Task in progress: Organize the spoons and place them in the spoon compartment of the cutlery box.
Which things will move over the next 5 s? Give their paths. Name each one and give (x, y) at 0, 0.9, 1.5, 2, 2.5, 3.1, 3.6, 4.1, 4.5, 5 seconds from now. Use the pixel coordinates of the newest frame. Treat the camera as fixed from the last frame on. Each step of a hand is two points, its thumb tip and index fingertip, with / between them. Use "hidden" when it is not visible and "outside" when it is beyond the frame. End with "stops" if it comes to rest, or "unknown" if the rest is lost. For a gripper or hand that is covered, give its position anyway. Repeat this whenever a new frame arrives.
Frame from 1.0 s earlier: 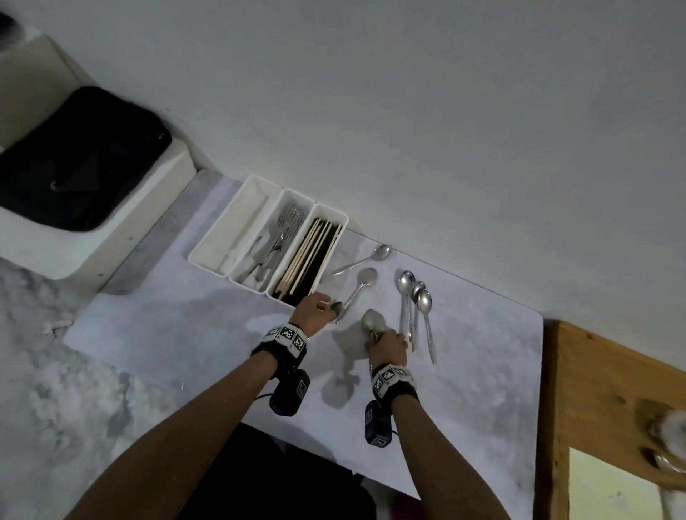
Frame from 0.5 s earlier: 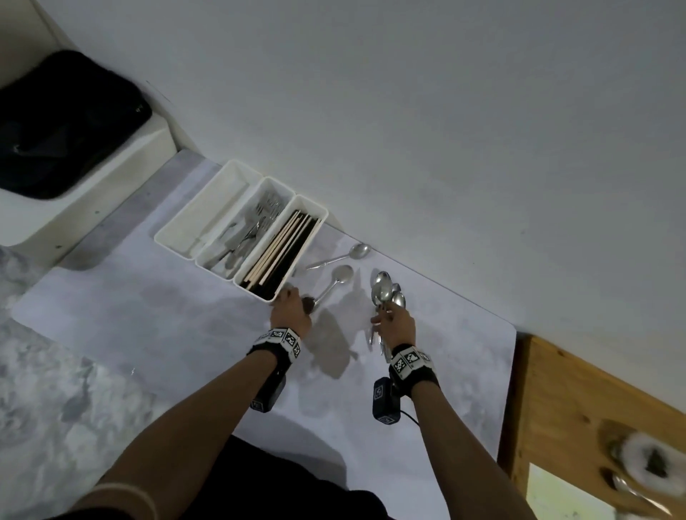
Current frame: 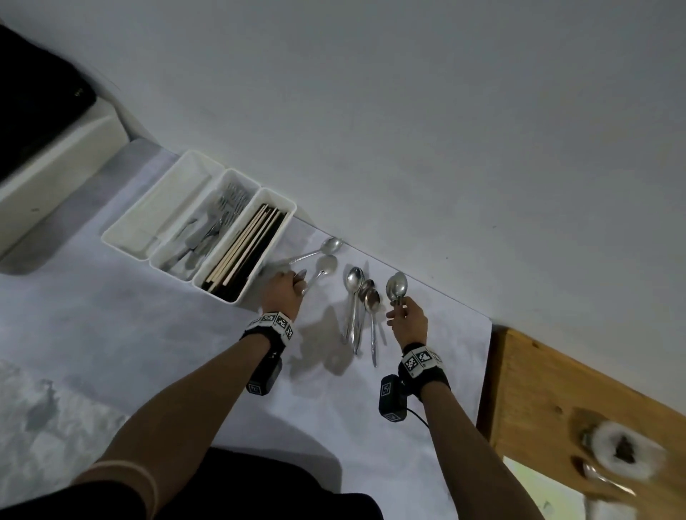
bunch of metal spoons: (398, 292) (407, 297) (373, 303) (405, 303) (407, 302) (352, 261) (254, 202) (205, 193) (195, 185) (186, 197)
bunch of metal spoons: (299, 279) (319, 253) (314, 272) (348, 282) (352, 303) (300, 253) (192, 184) (174, 186) (182, 186) (180, 194)
metal spoon: (316, 252) (329, 258) hidden hidden hidden hidden hidden hidden hidden hidden
left hand: (301, 279)/(295, 285) (311, 273)/(310, 263) (314, 283)/(301, 268) (369, 304)/(336, 288) (342, 312)/(337, 301) (299, 267)/(301, 276) (187, 201)/(180, 208) (155, 197)/(162, 204) (156, 195)/(170, 199) (151, 212)/(145, 179)
right hand: (399, 306)/(391, 307) (410, 314)/(405, 311) (361, 308)/(374, 313) (402, 314)/(403, 321) (403, 313)/(404, 317) (347, 267)/(352, 283) (233, 193)/(231, 211) (179, 201)/(172, 199) (174, 210)/(160, 211) (193, 223)/(239, 210)

